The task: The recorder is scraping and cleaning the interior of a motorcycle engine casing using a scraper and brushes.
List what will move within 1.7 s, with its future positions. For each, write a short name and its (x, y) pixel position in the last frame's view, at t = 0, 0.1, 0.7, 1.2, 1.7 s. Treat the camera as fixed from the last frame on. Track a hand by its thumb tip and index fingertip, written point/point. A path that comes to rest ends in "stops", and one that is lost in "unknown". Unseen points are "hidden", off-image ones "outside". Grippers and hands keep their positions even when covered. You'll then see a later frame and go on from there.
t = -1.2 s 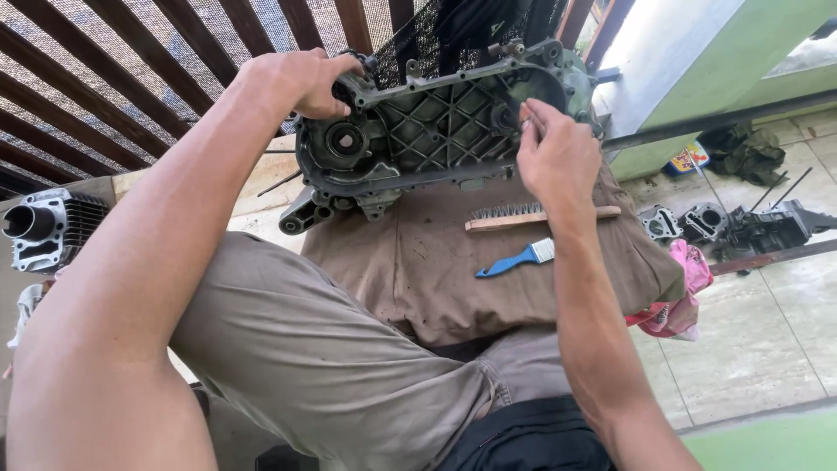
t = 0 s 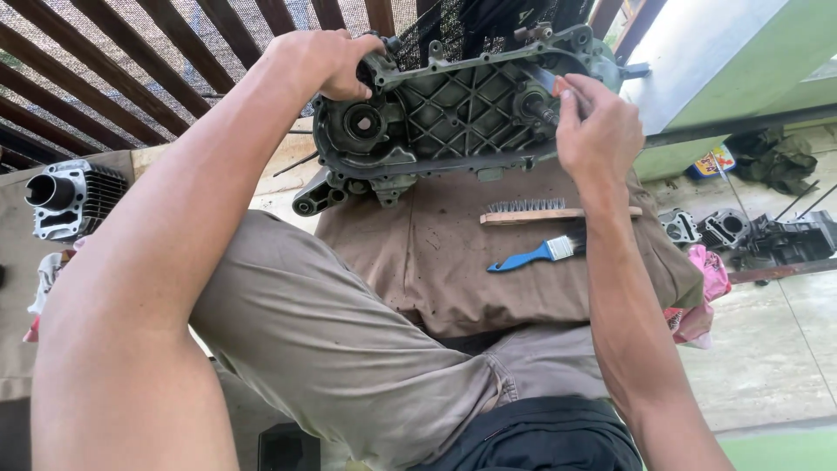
right hand: (571, 93)/(570, 75) (555, 104)/(555, 83) (580, 96)/(579, 77) (580, 104)/(577, 81) (565, 107)/(561, 89)

